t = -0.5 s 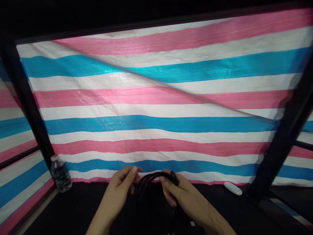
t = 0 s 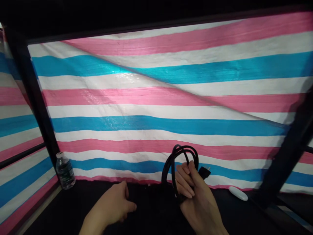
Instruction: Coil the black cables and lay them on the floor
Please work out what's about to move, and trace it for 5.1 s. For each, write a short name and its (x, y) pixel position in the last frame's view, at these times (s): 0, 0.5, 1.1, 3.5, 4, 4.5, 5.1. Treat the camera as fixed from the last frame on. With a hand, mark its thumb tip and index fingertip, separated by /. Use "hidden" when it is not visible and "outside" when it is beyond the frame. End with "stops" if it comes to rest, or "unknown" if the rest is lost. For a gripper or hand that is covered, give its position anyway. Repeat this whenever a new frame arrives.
black cable: (180, 168) (166, 171) (151, 195) hidden (115, 198) (115, 205) (110, 196)
right hand: (190, 160)/(189, 174) (181, 164)/(179, 179) (158, 189)/(153, 188) unknown

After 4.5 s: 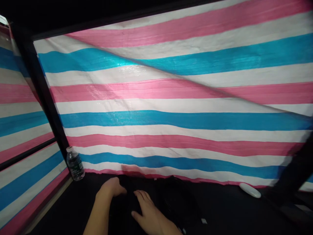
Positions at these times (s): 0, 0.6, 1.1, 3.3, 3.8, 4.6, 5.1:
black cable: (123, 196) (118, 188) (116, 189) (120, 191) (118, 192) (118, 182) (121, 182)
left hand: (126, 200)/(122, 196) (130, 188)/(127, 183) (133, 186)/(130, 181) (112, 178)/(108, 178) (103, 189)/(102, 191) (104, 185)/(105, 180) (108, 191)/(110, 177)
right hand: (136, 216)/(135, 193) (136, 221)/(132, 195) (131, 226)/(122, 206) (133, 216)/(128, 199) (134, 204)/(131, 193) (130, 182)/(128, 179) (132, 175)/(131, 177)

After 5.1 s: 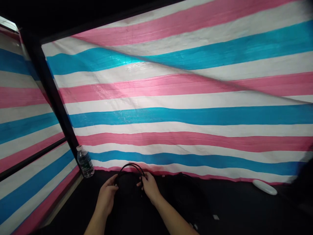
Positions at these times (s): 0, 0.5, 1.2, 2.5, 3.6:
black cable: (130, 179) (125, 183) (129, 190) (129, 181) (129, 181)
left hand: (118, 188)/(118, 174) (112, 179)/(113, 182) (120, 188)/(121, 185) (123, 176)/(123, 182) (124, 179)/(122, 185)
right hand: (139, 172)/(139, 174) (136, 176)/(136, 173) (135, 182)/(132, 184) (143, 177)/(141, 179) (136, 186)/(136, 177)

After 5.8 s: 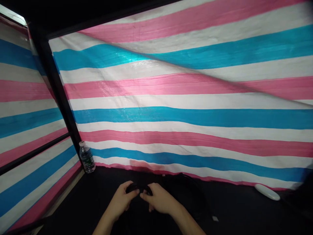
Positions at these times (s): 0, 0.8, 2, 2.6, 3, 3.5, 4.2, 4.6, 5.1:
black cable: (137, 193) (125, 181) (124, 182) stops
left hand: (140, 188)/(137, 190) (119, 179)/(119, 173) (127, 203)/(130, 197) (127, 197)/(132, 194) (131, 193)/(132, 186) (133, 188)/(134, 185) (132, 191)/(133, 185) (132, 192)/(134, 187) (134, 186)/(133, 182)
right hand: (139, 192)/(143, 196) (132, 172)/(131, 171) (134, 189)/(131, 180) (135, 190)/(135, 177) (153, 196)/(149, 182) (182, 208)/(179, 203) (181, 207)/(181, 205) (184, 206)/(180, 206) (187, 205)/(188, 214)

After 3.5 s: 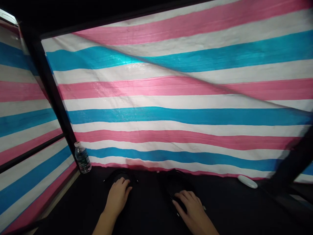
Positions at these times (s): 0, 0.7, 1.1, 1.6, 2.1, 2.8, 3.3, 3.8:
black cable: hidden hidden hidden hidden (179, 187) (220, 171) (196, 188) (184, 226)
left hand: (129, 186)/(130, 183) (128, 189)/(129, 182) (128, 189)/(130, 184) (129, 183)/(129, 180) (132, 185)/(133, 181) (147, 199)/(148, 185) (139, 201)/(137, 212) (114, 210)/(114, 221)
right hand: (174, 201)/(172, 197) (174, 200)/(173, 199) (176, 199)/(173, 199) (179, 198)/(180, 206) (181, 199)/(177, 196) (231, 189)/(231, 189) (219, 196)/(219, 207) (209, 224)/(200, 206)

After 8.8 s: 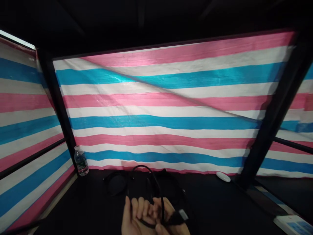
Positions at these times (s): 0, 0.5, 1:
black cable: (147, 195) (157, 198) (156, 207)
left hand: (129, 196)/(135, 220) (146, 198)/(144, 197) (143, 193)/(150, 197)

